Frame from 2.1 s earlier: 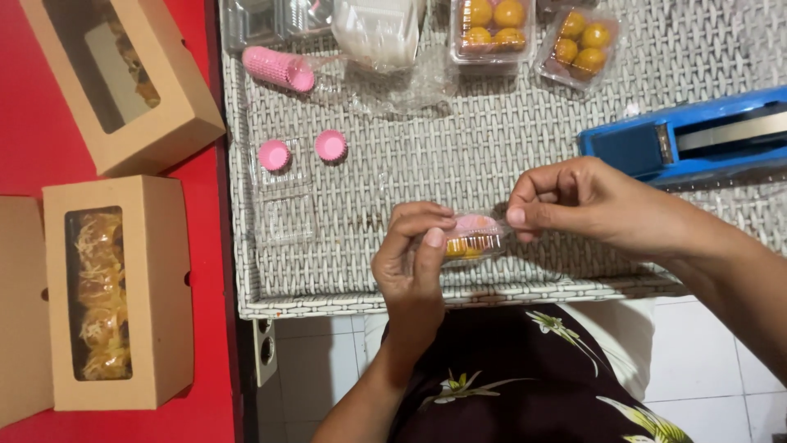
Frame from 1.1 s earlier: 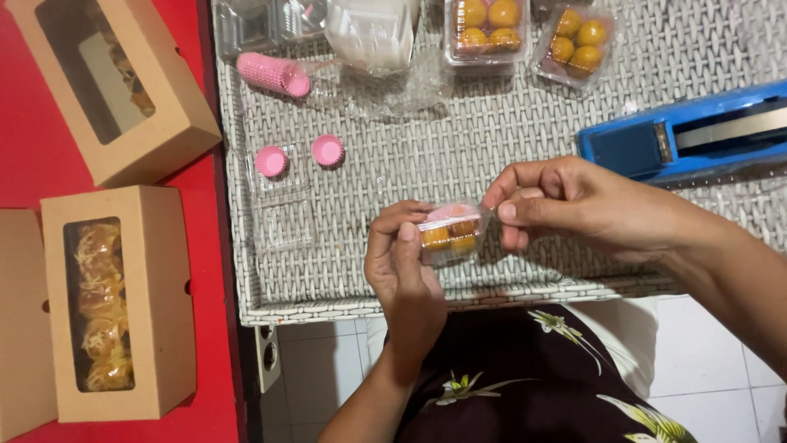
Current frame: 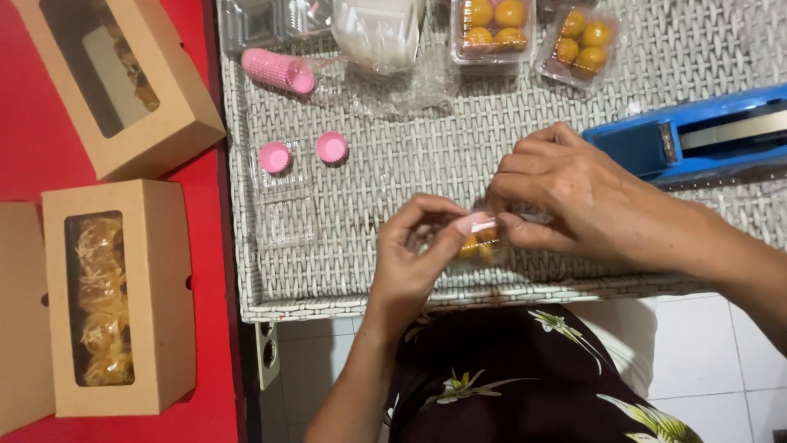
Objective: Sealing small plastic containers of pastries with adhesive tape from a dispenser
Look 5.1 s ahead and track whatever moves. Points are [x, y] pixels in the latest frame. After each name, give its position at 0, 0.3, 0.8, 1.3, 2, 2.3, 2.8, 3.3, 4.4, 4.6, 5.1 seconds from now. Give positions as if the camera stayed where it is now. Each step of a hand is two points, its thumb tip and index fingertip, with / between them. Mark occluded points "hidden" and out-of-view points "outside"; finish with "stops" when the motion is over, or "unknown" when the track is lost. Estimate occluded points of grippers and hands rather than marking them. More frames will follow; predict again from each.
clear plastic container of four pastries: [477, 240] [483, 246] [484, 238] [501, 266] [494, 254] [498, 253] [488, 246] [485, 245] [473, 239] stops
left hand: [468, 230]/[463, 219] [460, 227]/[464, 226] [447, 212]/[456, 217] [494, 239]/[471, 217] [484, 244]/[477, 217] [488, 243]/[476, 220] [480, 240]/[469, 217] [486, 242]/[473, 217] [471, 235]/[457, 200] [469, 232]/[452, 192] [471, 230]/[461, 212]
right hand: [498, 234]/[509, 222] [497, 218]/[504, 223] [519, 218]/[501, 195] [498, 242]/[484, 230] [497, 229]/[496, 213] [502, 235]/[499, 220] [527, 240]/[515, 204] [517, 240]/[484, 173] [487, 221]/[484, 202] [487, 224]/[484, 206] [490, 222]/[481, 209]

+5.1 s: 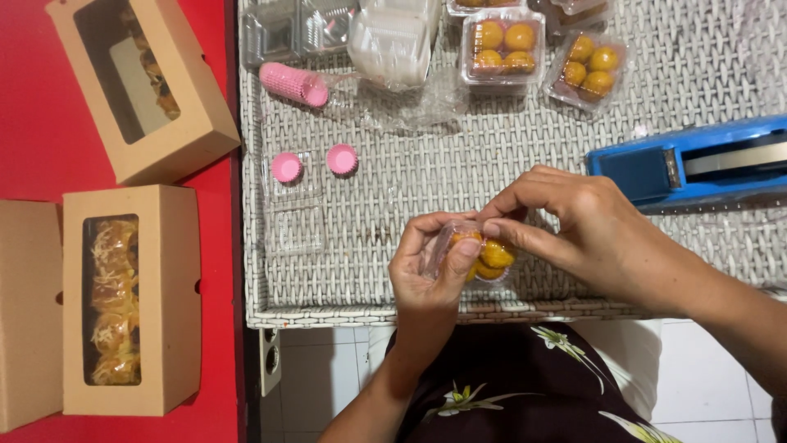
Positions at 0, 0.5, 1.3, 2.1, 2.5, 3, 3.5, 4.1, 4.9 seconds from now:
clear plastic container of four pastries: [476, 252] [481, 254] [483, 262] [488, 263] [487, 263] [478, 257] [478, 260] [473, 231] [481, 225]
left hand: [473, 243]/[465, 225] [483, 252]/[470, 227] [491, 259]/[462, 236] [490, 250]/[470, 230] [464, 232]/[465, 240] [448, 226]/[452, 231] [450, 227]/[454, 235] [451, 236]/[459, 206] [448, 231]/[456, 208]
right hand: [492, 236]/[484, 223] [492, 239]/[490, 236] [486, 243]/[485, 238] [505, 247]/[505, 247] [487, 235]/[492, 242] [488, 236]/[493, 238] [464, 235]/[484, 233] [482, 199]/[486, 208] [511, 244]/[487, 192]

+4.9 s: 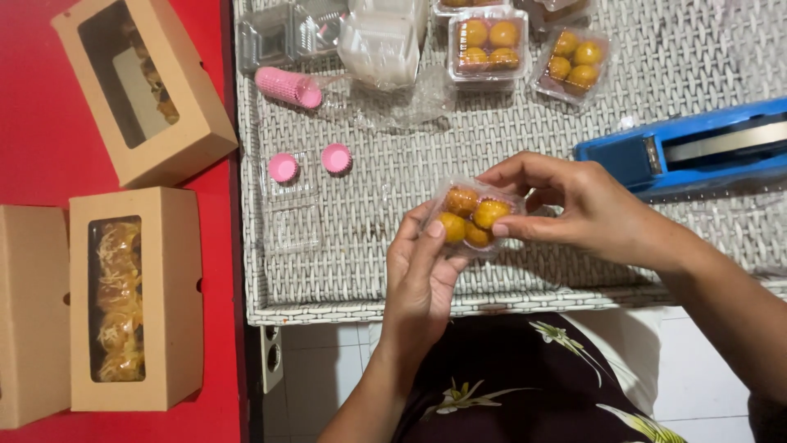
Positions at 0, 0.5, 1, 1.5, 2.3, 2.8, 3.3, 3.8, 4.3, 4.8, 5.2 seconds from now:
clear plastic container of four pastries: [472, 218] [464, 208] [469, 217] [452, 207] [462, 197] [461, 195] [467, 197] [492, 264] [490, 263] [462, 244] [451, 238]
left hand: [439, 224]/[448, 202] [424, 220]/[437, 193] [428, 232]/[438, 203] [429, 222]/[426, 191] [436, 208]/[438, 184] [434, 202]/[439, 190] [445, 210]/[442, 199] [492, 227]/[499, 204] [484, 219]/[484, 225] [430, 207]/[430, 210] [420, 202]/[415, 206]
right hand: [501, 235]/[477, 186] [522, 190]/[512, 185] [518, 194]/[515, 207] [491, 204]/[491, 210] [501, 198]/[498, 209] [502, 200]/[498, 196] [509, 197]/[502, 203] [521, 239]/[520, 248] [491, 235]/[499, 234] [489, 199]/[479, 203] [486, 195]/[509, 211]

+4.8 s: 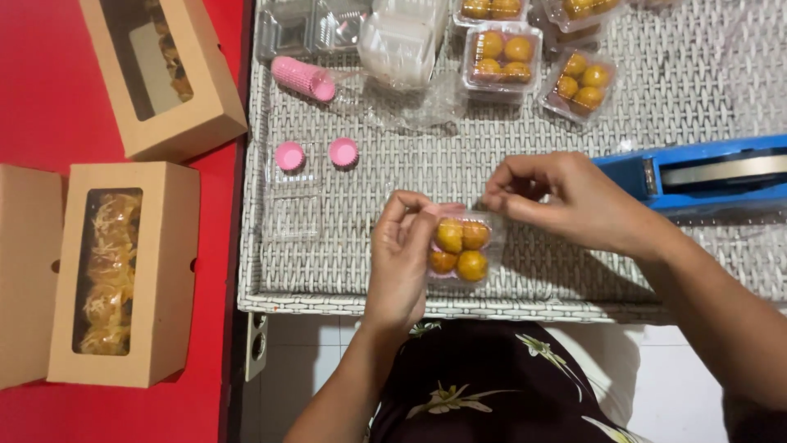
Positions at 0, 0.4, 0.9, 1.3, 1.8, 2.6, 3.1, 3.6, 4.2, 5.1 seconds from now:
clear plastic container of four pastries: [461, 247] [452, 241] [474, 246] [481, 247] [473, 238] [474, 241] [473, 242] [439, 217] [458, 240] [425, 224]
left hand: [433, 208]/[433, 211] [424, 203]/[419, 207] [443, 204]/[445, 205] [472, 214]/[468, 213] [449, 203]/[447, 202] [471, 215]/[467, 216] [456, 216]/[456, 214] [402, 196]/[401, 200] [467, 210]/[464, 196] [408, 187]/[405, 188]
right hand: [492, 206]/[482, 209] [489, 202]/[509, 220] [480, 216]/[480, 221] [481, 221]/[493, 221] [495, 211]/[502, 216] [485, 220]/[499, 224] [459, 221]/[481, 219] [508, 178]/[502, 183] [470, 210]/[476, 208] [450, 198]/[446, 195]

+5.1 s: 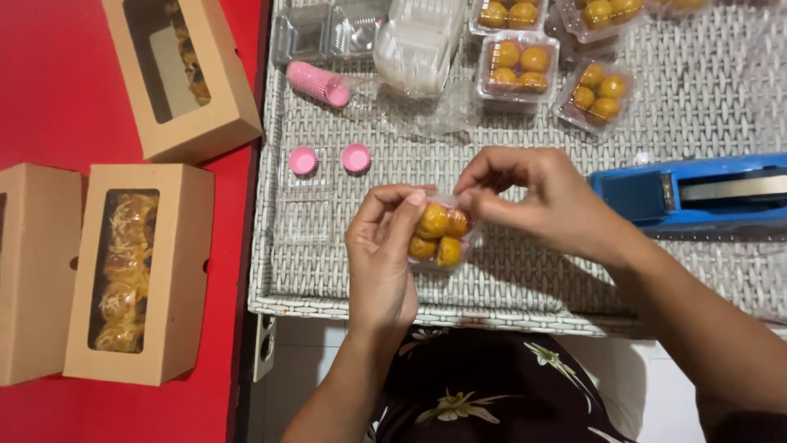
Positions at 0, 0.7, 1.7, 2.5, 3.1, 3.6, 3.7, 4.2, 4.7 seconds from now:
clear plastic container of four pastries: [438, 233] [434, 226] [469, 247] [471, 240] [468, 247] [446, 219] [457, 222] [474, 249] [499, 257]
left hand: [422, 195]/[419, 196] [402, 191]/[400, 189] [460, 217]/[456, 216] [446, 215]/[442, 214] [452, 219]/[451, 218] [404, 203]/[402, 201] [412, 205]/[412, 203] [483, 231]/[467, 209] [485, 230]/[475, 216]
right hand: [464, 207]/[459, 204] [494, 192]/[498, 192] [463, 222]/[486, 224] [472, 213]/[479, 222] [459, 219]/[481, 226] [492, 185]/[488, 193] [481, 190]/[477, 192] [482, 235]/[471, 221] [493, 257]/[475, 195]

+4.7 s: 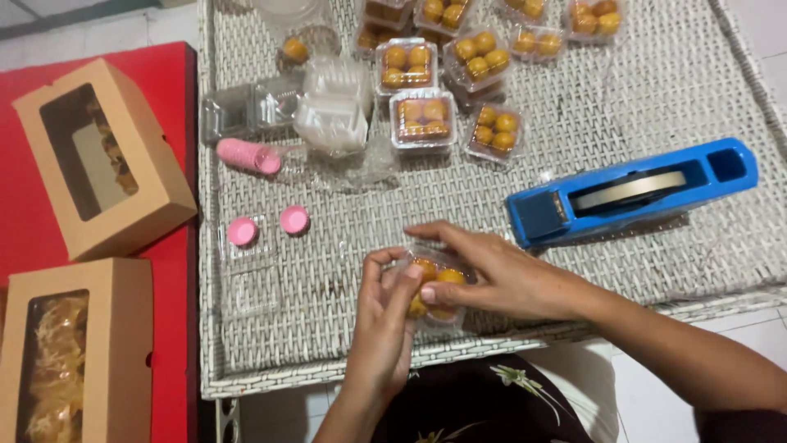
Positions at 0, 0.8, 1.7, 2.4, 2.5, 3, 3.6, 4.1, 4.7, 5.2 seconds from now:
clear plastic container of four pastries: [434, 289] [503, 43] [413, 54] stops
clear plastic container of four pastries: [594, 18] [594, 18] [594, 18] [594, 18] [594, 18] [594, 18] [609, 18] [658, 131] [473, 285] [478, 282]
left hand: [417, 267]/[408, 254] [387, 305]/[374, 288] [376, 303]/[375, 296] [376, 306]/[374, 298] [373, 305]/[375, 300] [374, 311]/[372, 308] [374, 306]/[374, 313] [430, 295]/[432, 285] [451, 308]/[445, 267] [450, 271]/[458, 251]
right hand: [424, 292]/[402, 236] [523, 28]/[514, 36] [417, 34]/[435, 48] [444, 15]/[456, 28] outside [616, 5]/[633, 47] [603, 33]/[622, 34] [682, 171]/[648, 95] [478, 312]/[466, 277] [615, 195]/[595, 177]

